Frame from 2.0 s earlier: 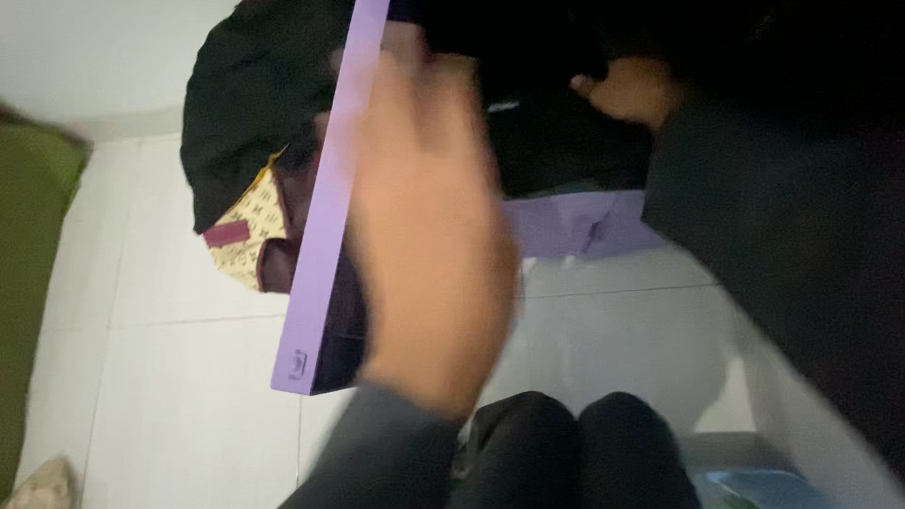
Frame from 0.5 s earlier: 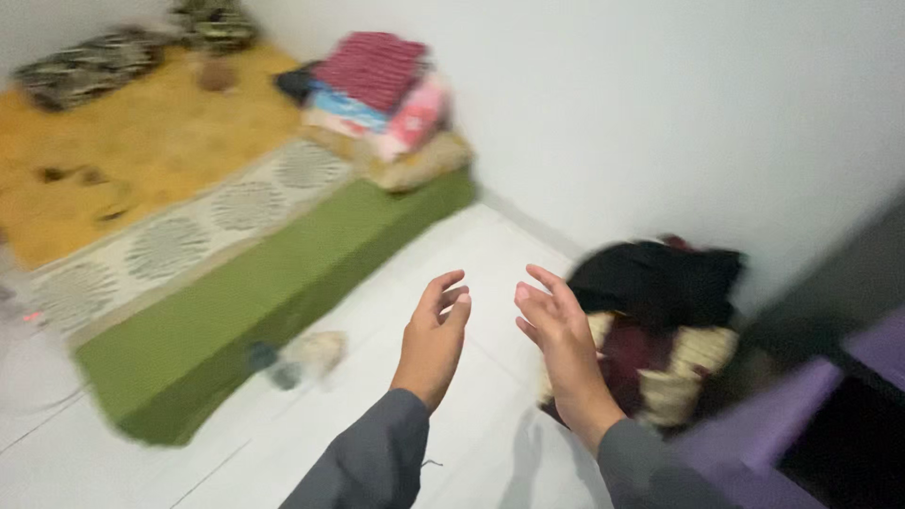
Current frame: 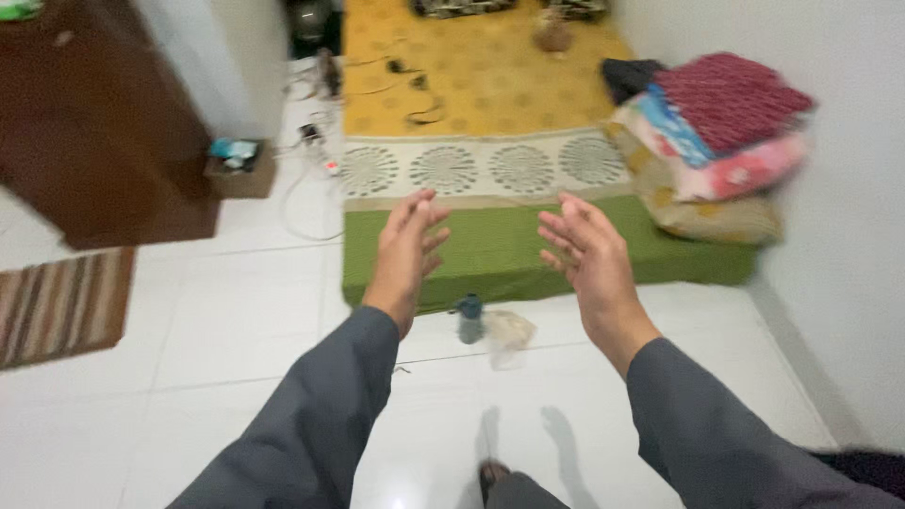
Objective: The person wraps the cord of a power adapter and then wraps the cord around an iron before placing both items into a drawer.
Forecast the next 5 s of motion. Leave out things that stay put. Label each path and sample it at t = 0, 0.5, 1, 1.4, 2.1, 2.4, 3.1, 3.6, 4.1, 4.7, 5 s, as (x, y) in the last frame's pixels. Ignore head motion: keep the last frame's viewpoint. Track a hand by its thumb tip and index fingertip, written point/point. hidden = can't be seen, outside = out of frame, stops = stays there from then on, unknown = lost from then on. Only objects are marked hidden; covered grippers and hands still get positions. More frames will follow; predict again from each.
left hand: (421, 206)/(433, 193) (272, 70)/(297, 73) (234, 18)/(264, 24) (206, 6)/(238, 16) outside outside outside outside outside (335, 7)/(346, 18) (345, 34)/(353, 40)
right hand: (571, 208)/(560, 198) (432, 50)/(426, 71) outside/(358, 18) outside/(335, 19) outside/(325, 1) outside outside outside outside (370, 2)/(379, 19) (376, 23)/(384, 38)

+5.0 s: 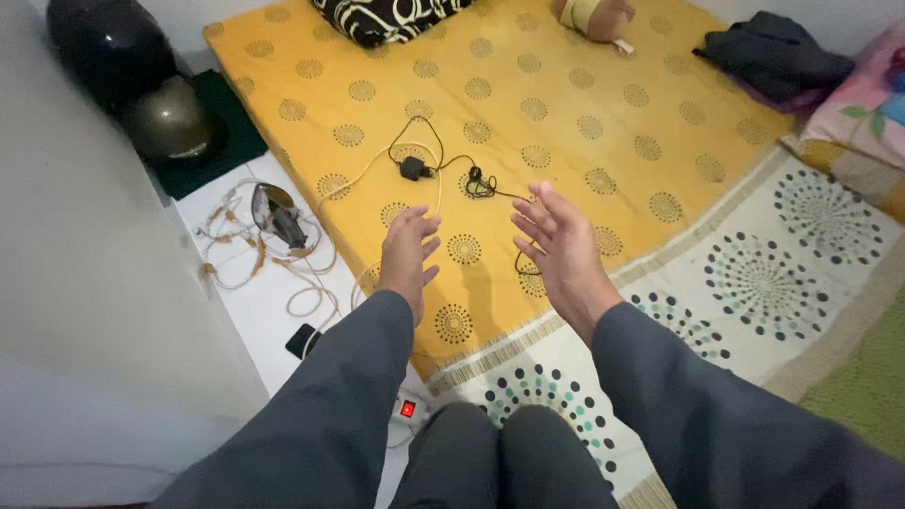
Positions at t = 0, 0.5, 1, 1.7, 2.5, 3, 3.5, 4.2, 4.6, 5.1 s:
black power adapter with cord: (413, 168) (413, 168) (413, 168) (377, 142) (386, 150) (400, 144) (407, 147) (402, 159) (398, 173) (412, 198)
left hand: (428, 220)/(427, 206) (419, 242)/(411, 226) (432, 222)/(425, 205) (447, 247)/(443, 234) (461, 226)/(471, 233) (450, 225)/(466, 238) (440, 188)/(449, 186) (499, 253)/(511, 258) (433, 187)/(456, 200) (444, 203)/(460, 204)
right hand: (549, 189)/(531, 190) (487, 183)/(489, 178) (478, 205)/(484, 198) (478, 243)/(478, 239) (471, 246)/(458, 249) (471, 199)/(465, 205) (453, 279)/(445, 287) (484, 182)/(472, 181) (480, 233)/(472, 244) (501, 239)/(487, 244)

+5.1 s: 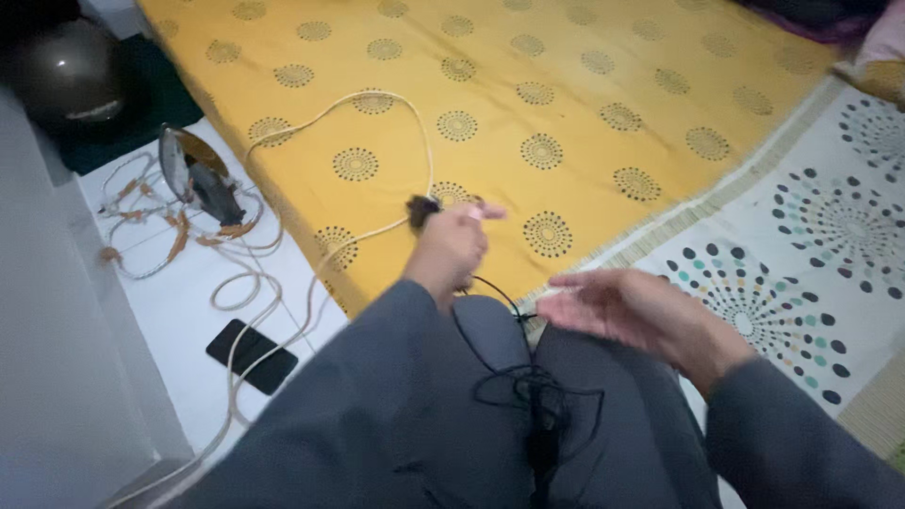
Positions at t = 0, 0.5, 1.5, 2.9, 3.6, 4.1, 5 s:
black power adapter with cord: (423, 212) (505, 272) (607, 123) (603, 182) (554, 266) (571, 288) (684, 152)
left hand: (470, 218)/(495, 220) (598, 338)/(620, 360) (585, 223)/(594, 250) (539, 246)/(549, 275) (512, 249)/(488, 263) (525, 206)/(506, 217) (568, 279)/(564, 309)
right hand: (579, 276)/(547, 285) (528, 256)/(524, 283) (621, 114)/(592, 107) (617, 173)/(580, 178) (551, 263)/(532, 245) (585, 301)/(552, 288) (724, 118)/(675, 136)

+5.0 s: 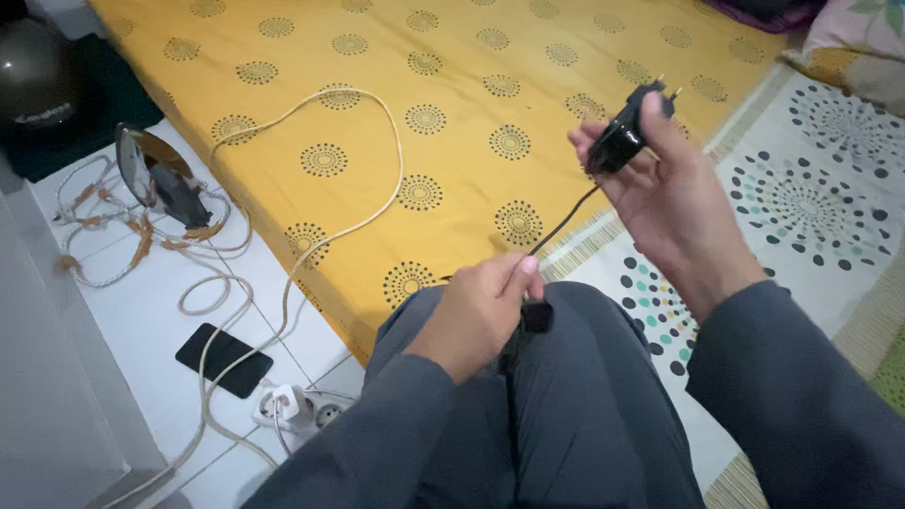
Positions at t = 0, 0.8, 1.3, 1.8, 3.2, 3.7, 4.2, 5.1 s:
black power adapter with cord: (624, 137) (507, 269) (582, 284) (642, 288) (551, 257) (583, 236) (590, 297) (571, 289)
left hand: (530, 266)/(529, 295) (478, 258)/(437, 249) (524, 249)/(493, 258) (536, 189)/(501, 221) (406, 145)/(403, 174) (456, 169)/(495, 171) (378, 88)/(385, 132) (458, 190)/(455, 200)
right hand: (655, 102)/(616, 123) (508, 267)/(489, 271) (573, 286)/(566, 299) (676, 244)/(587, 283) (548, 237)/(544, 260) (589, 178)/(534, 217) (573, 259)/(572, 307) (550, 251)/(547, 292)

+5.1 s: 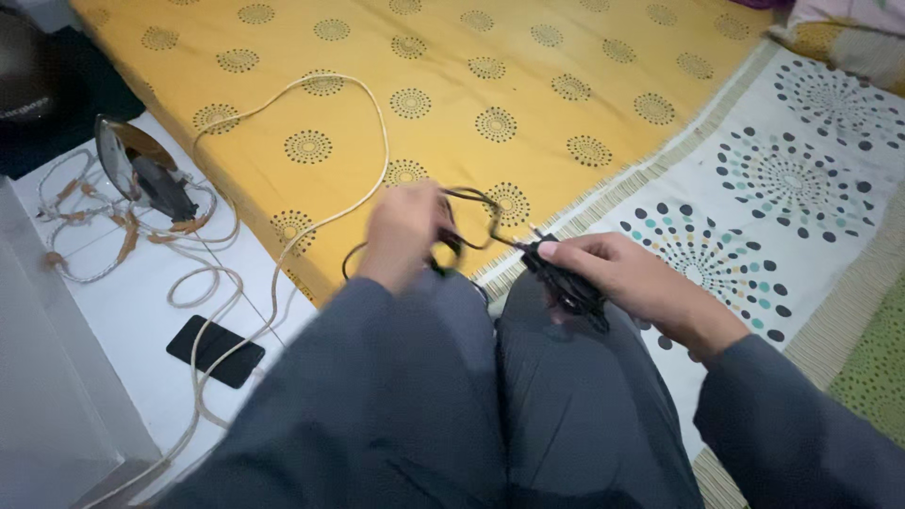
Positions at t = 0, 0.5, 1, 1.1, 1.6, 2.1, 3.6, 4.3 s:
black power adapter with cord: (567, 283) (550, 299) (565, 282) (568, 283) (632, 328) (734, 298) (572, 250) (570, 217)
left hand: (449, 185)/(446, 196) (435, 245)/(431, 225) (497, 252)/(499, 251) (509, 264)/(503, 269) (395, 204)/(386, 202) (337, 213)/(321, 212) (499, 197)/(532, 217) (507, 219)/(503, 237)
right hand: (544, 246)/(543, 286) (548, 260)/(524, 299) (586, 228)/(526, 263) (588, 229)/(527, 264) (626, 262)/(586, 324) (725, 242)/(672, 293) (607, 173)/(539, 214) (607, 153)/(569, 169)

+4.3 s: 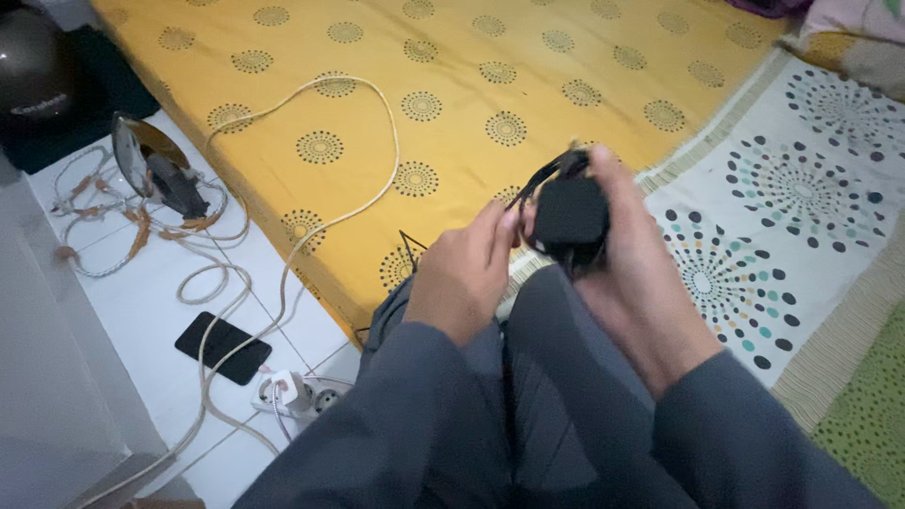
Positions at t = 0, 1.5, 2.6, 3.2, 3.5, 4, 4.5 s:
black power adapter with cord: (571, 216) (509, 288) (586, 2) (540, 185) (581, 165) (535, 244) (541, 244)
left hand: (508, 217)/(503, 235) (458, 199)/(456, 217) (528, 81)/(531, 102) (515, 313)/(501, 296) (488, 306)/(482, 286) (478, 167)/(477, 174) (496, 178)/(494, 191)
right hand: (609, 153)/(571, 168) (518, 237)/(486, 267) outside (565, 152)/(551, 160) (561, 161)/(606, 156) (533, 225)/(524, 225) (563, 200)/(523, 216)

